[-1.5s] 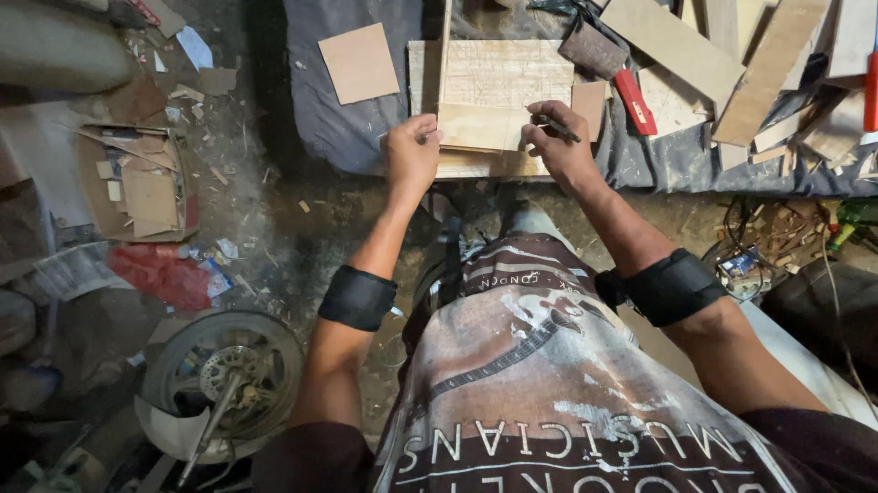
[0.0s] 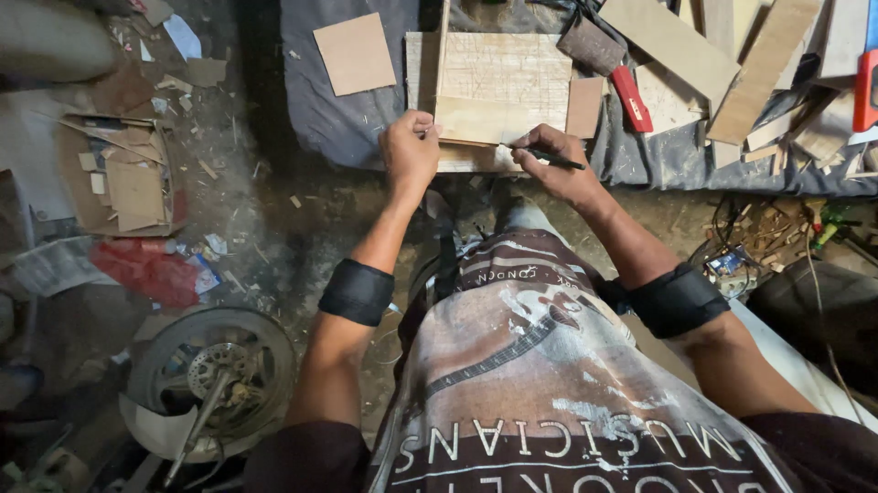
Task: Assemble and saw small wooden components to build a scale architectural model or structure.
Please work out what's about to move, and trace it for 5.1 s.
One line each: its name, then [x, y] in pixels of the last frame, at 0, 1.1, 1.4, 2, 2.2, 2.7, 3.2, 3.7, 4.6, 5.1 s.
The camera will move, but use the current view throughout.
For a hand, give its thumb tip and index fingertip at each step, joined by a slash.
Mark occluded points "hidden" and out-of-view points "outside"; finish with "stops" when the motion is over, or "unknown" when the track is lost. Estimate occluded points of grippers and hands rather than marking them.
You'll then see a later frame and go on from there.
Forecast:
small pale wooden slat: [481, 120] [483, 121] [484, 123] [530, 100] [528, 83] [576, 96] [557, 114] [565, 113] [591, 108] [591, 110]
black pen: [551, 156] [567, 136] [561, 136] [609, 124] [602, 104] [653, 109] [635, 117] hidden hidden hidden
long pale plywood strip: [669, 44] [669, 44] [669, 44] [669, 44] [669, 44] [669, 44] [669, 44] [671, 42] [551, 111] [551, 110]
left hand: [436, 125]/[429, 120] [437, 125]/[431, 121] [437, 126]/[433, 122] [471, 106]/[468, 99] [465, 84]/[465, 70] [457, 114]/[458, 108] [544, 181]/[546, 150] [565, 131]/[564, 117] [573, 144]/[571, 110] [566, 150]/[566, 113]
right hand: [517, 154]/[521, 149] [539, 125]/[536, 114] [526, 136]/[529, 119] [573, 116]/[577, 98] [573, 93]/[575, 77] [625, 100]/[625, 86] [610, 115]/[615, 103] [708, 60]/[711, 25] [570, 170]/[589, 130] [559, 179]/[587, 134]

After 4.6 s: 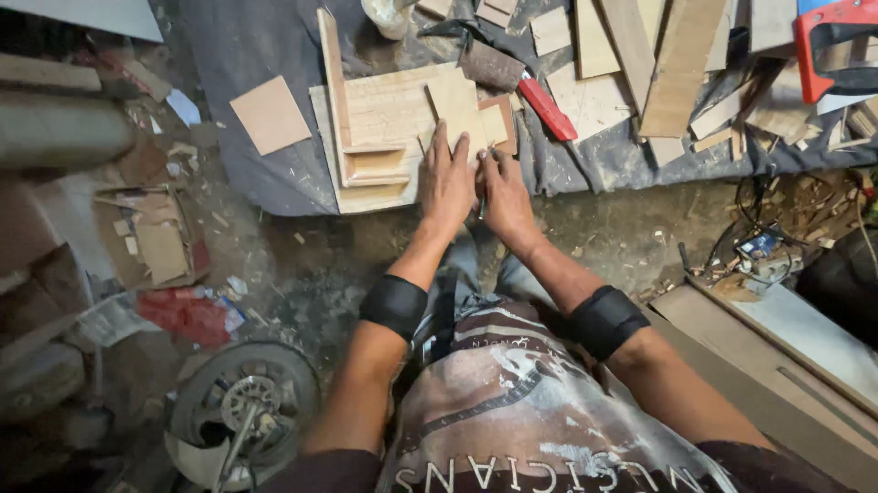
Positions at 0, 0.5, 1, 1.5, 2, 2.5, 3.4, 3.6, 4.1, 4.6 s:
black pen: hidden hidden hidden hidden hidden [497, 153] [509, 159] [506, 138] [504, 141] [518, 166]
right hand: [481, 191]/[486, 151] [470, 202]/[483, 155] [471, 203]/[485, 157] [470, 206]/[489, 164] [496, 191]/[502, 171] [493, 158]/[497, 141] [495, 162]/[497, 153] [495, 139]/[495, 131] [494, 148]/[494, 135] [508, 171]/[507, 159]

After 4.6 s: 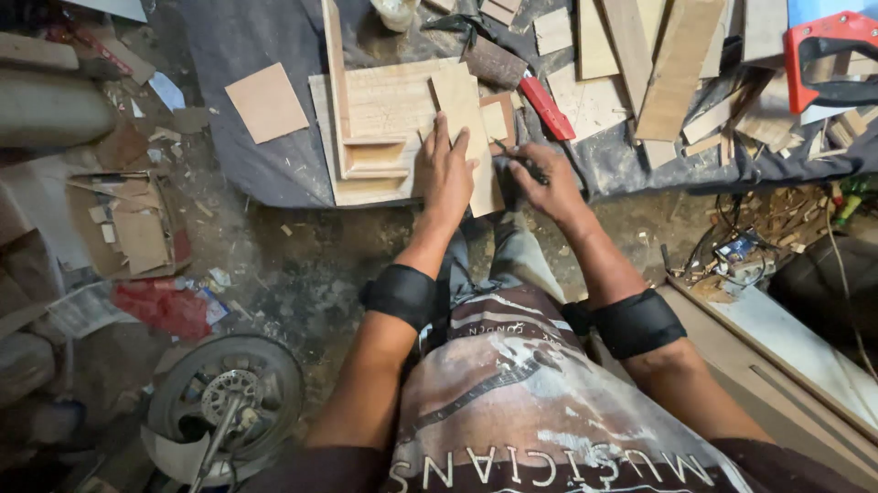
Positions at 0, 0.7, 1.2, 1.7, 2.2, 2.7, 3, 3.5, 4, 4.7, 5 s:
small pale wooden slat: [492, 122] [491, 124] [487, 125] [461, 132] [464, 131] [515, 132] [508, 176] [404, 242] [302, 190] [304, 156] [303, 154]
black pen: [521, 162] [524, 186] [504, 141] [677, 87] hidden hidden hidden hidden hidden hidden hidden
long pale plywood strip: [466, 140] [467, 140] [464, 130] [637, 56] [651, 17] [647, 25] stops
plastic glue cup with stick: [394, 11] [394, 11] [394, 11] [394, 11] [394, 11] [394, 11] [394, 11] [394, 11] [394, 11] outside outside
left hand: [473, 167]/[464, 131] [474, 166]/[465, 132] [472, 159]/[458, 130] [465, 241]/[453, 242] [467, 177]/[466, 153] [513, 161]/[503, 113] [514, 199]/[502, 155] [428, 254]/[405, 242] [316, 202]/[304, 191] [319, 174]/[308, 156] [317, 170]/[311, 151]
right hand: [511, 166]/[510, 154] [509, 179]/[511, 171] [463, 202]/[485, 148] [618, 126]/[653, 98] [650, 70]/[684, 38] [596, 120]/[596, 81] [814, 43]/[838, 18] [548, 155]/[545, 146] [467, 147]/[477, 141] outside outside

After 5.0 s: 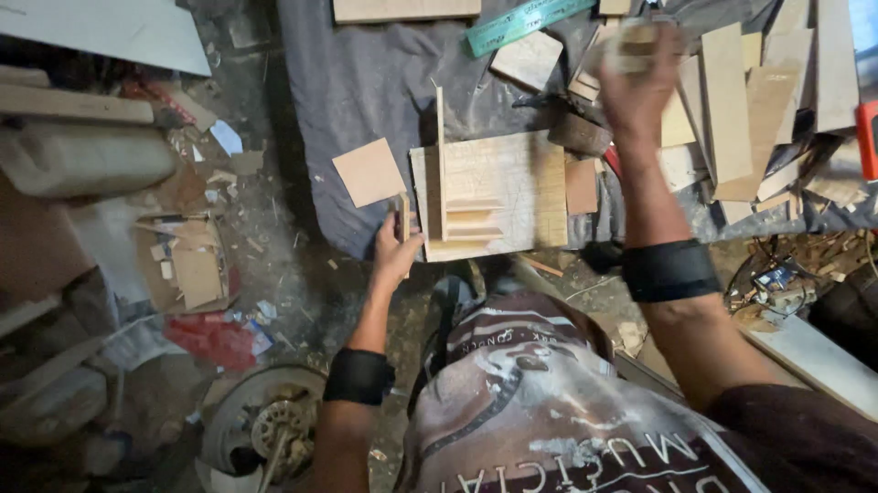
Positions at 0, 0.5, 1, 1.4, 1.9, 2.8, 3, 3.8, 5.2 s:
small pale wooden slat: [403, 219] [399, 206] [397, 199] [382, 171] [377, 177] stops
wooden wall assembly with two crosspieces: [443, 181] [443, 181] [443, 181] [443, 181] [443, 176] [434, 174] [427, 165] outside outside
plastic glue cup with stick: [634, 48] [658, 53] [650, 55] stops
left hand: [420, 235]/[413, 217] [417, 220]/[390, 193] [415, 214]/[373, 180] [400, 192]/[351, 156] [449, 221]/[423, 180] [443, 216]/[440, 211] [440, 206]/[436, 199] outside outside
right hand: [605, 50]/[644, 23] [643, 82]/[720, 19] [684, 113]/[751, 81] [559, 200]/[569, 173] [493, 225]/[484, 187] [496, 211]/[488, 200] [491, 199]/[485, 187] outside outside

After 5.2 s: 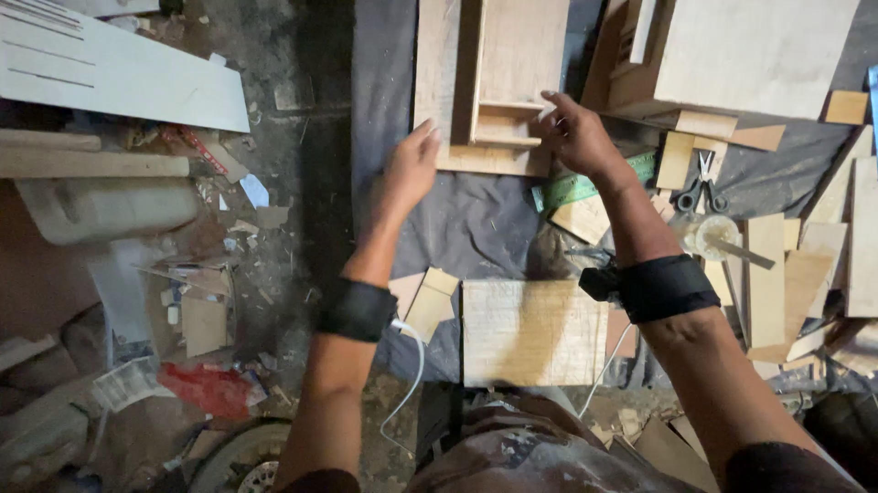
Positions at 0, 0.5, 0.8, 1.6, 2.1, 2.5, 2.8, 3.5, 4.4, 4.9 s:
small pale wooden slat: [429, 304] [433, 299] [424, 299] [537, 361] [551, 358] [550, 350] [549, 344] [560, 344] stops
hand saw with orange handle: outside outside outside [872, 295] [863, 297] [842, 281] [794, 416] [498, 465] [499, 355] [477, 389]
left hand: [436, 134]/[431, 123] [435, 335]/[414, 313] [427, 336]/[402, 314] [512, 368]/[547, 358] [537, 366]/[565, 341] [534, 357]/[567, 334] [530, 339]/[575, 317] [518, 324]/[567, 285] [506, 312]/[565, 294] [534, 354]/[578, 349]
right hand: [550, 131]/[544, 95] [572, 270]/[572, 263] [561, 355]/[556, 332] [675, 410]/[698, 401] outside [866, 333]/outside [819, 466]/[828, 465] outside [506, 382]/[509, 373] [481, 414]/[481, 412]

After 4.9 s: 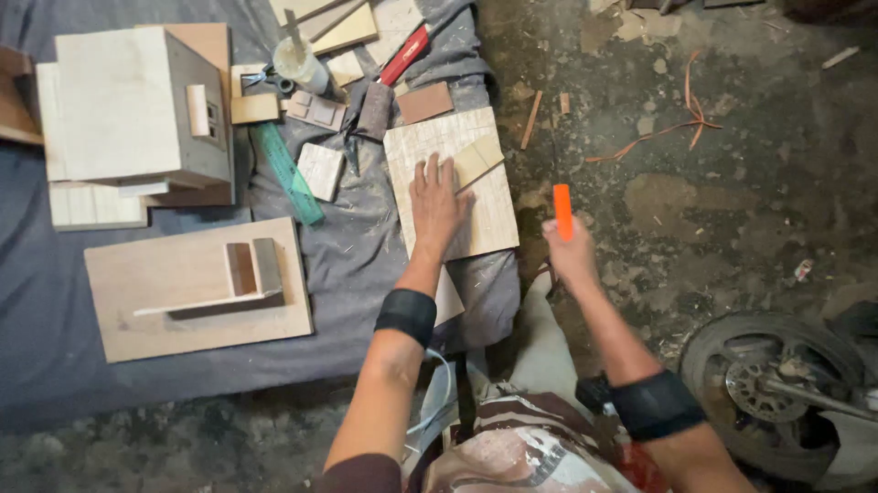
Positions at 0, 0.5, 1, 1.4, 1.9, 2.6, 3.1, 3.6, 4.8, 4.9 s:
small pale wooden slat: [469, 163] [497, 164] [504, 168] stops
hand saw with orange handle: [562, 212] [609, 273] [563, 291] [552, 304] [538, 303] [536, 312] [539, 304] [537, 289] [528, 244] [538, 286]
left hand: [468, 196]/[447, 159] [495, 180]/[488, 151] [503, 164]/[495, 154] [500, 155]/[490, 155] [500, 154]/[488, 156] stops
right hand: [550, 226]/[551, 225] [600, 284]/[602, 289] [556, 300]/[570, 275] [552, 317]/[555, 289] [536, 314]/[544, 290] [536, 323]/[546, 295] [539, 314]/[547, 289] [537, 299]/[545, 275] [524, 252]/[533, 230] [534, 298]/[544, 272]

